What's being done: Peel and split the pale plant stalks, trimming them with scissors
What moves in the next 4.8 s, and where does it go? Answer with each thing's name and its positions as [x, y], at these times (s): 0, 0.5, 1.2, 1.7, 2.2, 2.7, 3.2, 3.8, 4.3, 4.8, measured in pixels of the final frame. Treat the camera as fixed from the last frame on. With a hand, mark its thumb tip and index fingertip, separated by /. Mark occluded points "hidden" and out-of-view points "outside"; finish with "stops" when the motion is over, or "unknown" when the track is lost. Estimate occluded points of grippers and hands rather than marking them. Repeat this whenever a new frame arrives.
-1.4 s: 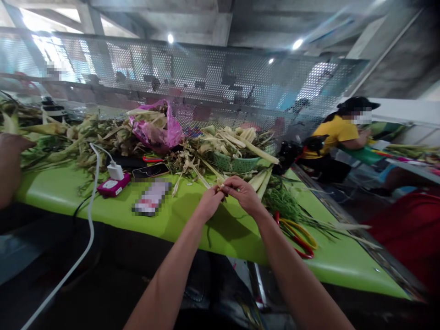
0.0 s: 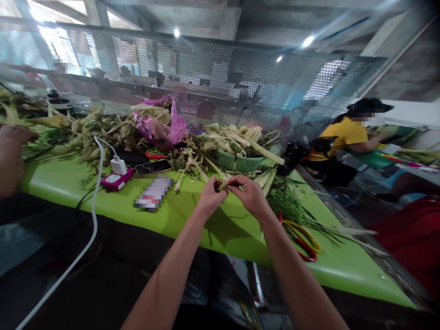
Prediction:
right hand: [229, 186]/[226, 185] [228, 186]/[225, 185] [233, 187]/[230, 188] [235, 186]/[232, 188] [236, 185]/[233, 187] [236, 185]/[233, 186] [236, 187]/[234, 189] [236, 189]/[233, 184] [234, 189]/[232, 184] [235, 186]/[236, 185]

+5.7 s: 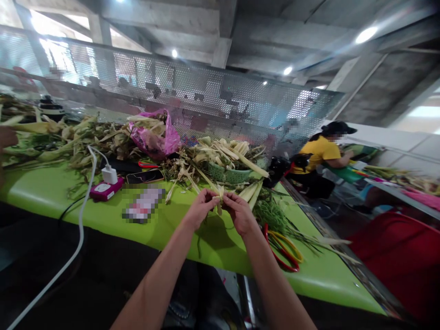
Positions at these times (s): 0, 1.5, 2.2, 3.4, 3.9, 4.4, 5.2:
left hand: [222, 198]/[216, 197] [219, 199]/[216, 198] [221, 204]/[218, 206] [223, 202]/[223, 200] [224, 204]/[226, 200] [224, 202]/[222, 197] [219, 200]/[215, 195]

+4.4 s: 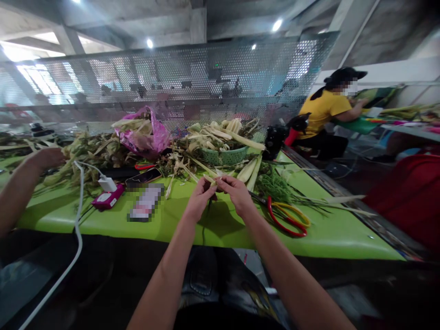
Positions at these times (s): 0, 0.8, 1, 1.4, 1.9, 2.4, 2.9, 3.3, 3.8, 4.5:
left hand: [218, 186]/[217, 181] [213, 185]/[209, 180] [213, 184]/[213, 184] [209, 182]/[206, 186] [209, 183]/[210, 184] [215, 185]/[216, 187] [219, 190]/[222, 190] [223, 194]/[223, 199] [214, 183]/[217, 184] [211, 183]/[212, 183]
right hand: [218, 180]/[217, 184] [220, 179]/[220, 189] [217, 181]/[219, 191] [217, 180]/[220, 190] [215, 182]/[213, 180] [216, 181]/[218, 183] [215, 184]/[215, 183] [217, 183]/[218, 185] [221, 176]/[215, 176] [224, 177]/[224, 175]

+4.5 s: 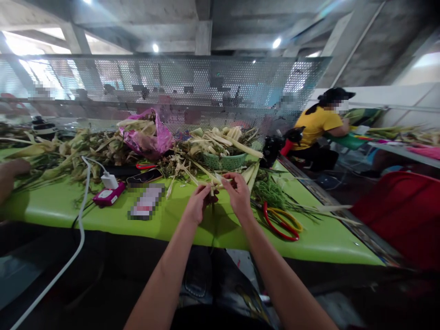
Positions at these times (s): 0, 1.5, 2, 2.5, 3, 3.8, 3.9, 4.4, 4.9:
right hand: [224, 181]/[224, 179] [218, 186]/[216, 187] [217, 190]/[216, 192] [217, 187]/[217, 191] [218, 190]/[217, 189] [217, 189]/[219, 186] [219, 189]/[220, 188] [216, 189]/[217, 183] [219, 186]/[221, 177]

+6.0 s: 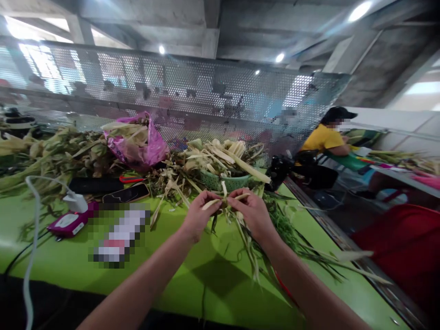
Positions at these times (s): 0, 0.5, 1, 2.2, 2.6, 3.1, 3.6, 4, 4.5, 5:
pale split plant stalk: [225, 200] [221, 201] [221, 203] [227, 208] [226, 207] [225, 209] [225, 206] stops
left hand: [224, 201]/[219, 200] [221, 199]/[216, 200] [221, 203]/[216, 203] [230, 212]/[227, 211] [226, 209]/[228, 213] [229, 211]/[227, 209] [225, 207]/[223, 207] [227, 210]/[227, 211] [222, 206]/[220, 207] [227, 207]/[224, 207]
right hand: [227, 198]/[231, 198] [229, 204]/[227, 203] [227, 210]/[223, 206] [228, 202]/[232, 208] [229, 204]/[229, 206] [228, 209]/[230, 208] [228, 203]/[229, 204] [229, 203]/[231, 202] [228, 205]/[227, 200] [229, 204]/[230, 203]

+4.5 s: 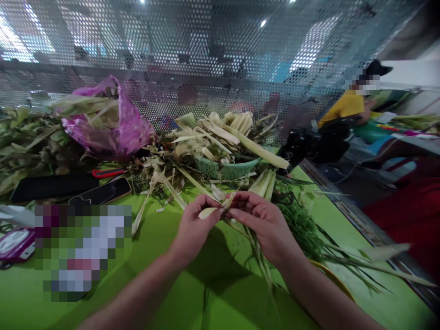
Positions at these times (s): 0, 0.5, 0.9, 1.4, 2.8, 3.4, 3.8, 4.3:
pale split plant stalk: [225, 208] [228, 207] [227, 206] [232, 204] [233, 198] [233, 201] [230, 206] [231, 206]
left hand: [223, 210]/[220, 210] [230, 212]/[225, 211] [227, 206]/[224, 206] [235, 211]/[231, 205] [217, 196]/[226, 193] [217, 196]/[227, 203] [231, 213]/[227, 212] [233, 217]/[228, 213]
right hand: [231, 208]/[229, 199] [233, 206]/[233, 203] [237, 202]/[237, 199] [242, 197]/[245, 196] [240, 198]/[240, 198] [243, 198]/[245, 196] [237, 204]/[237, 203] [238, 201]/[241, 200]

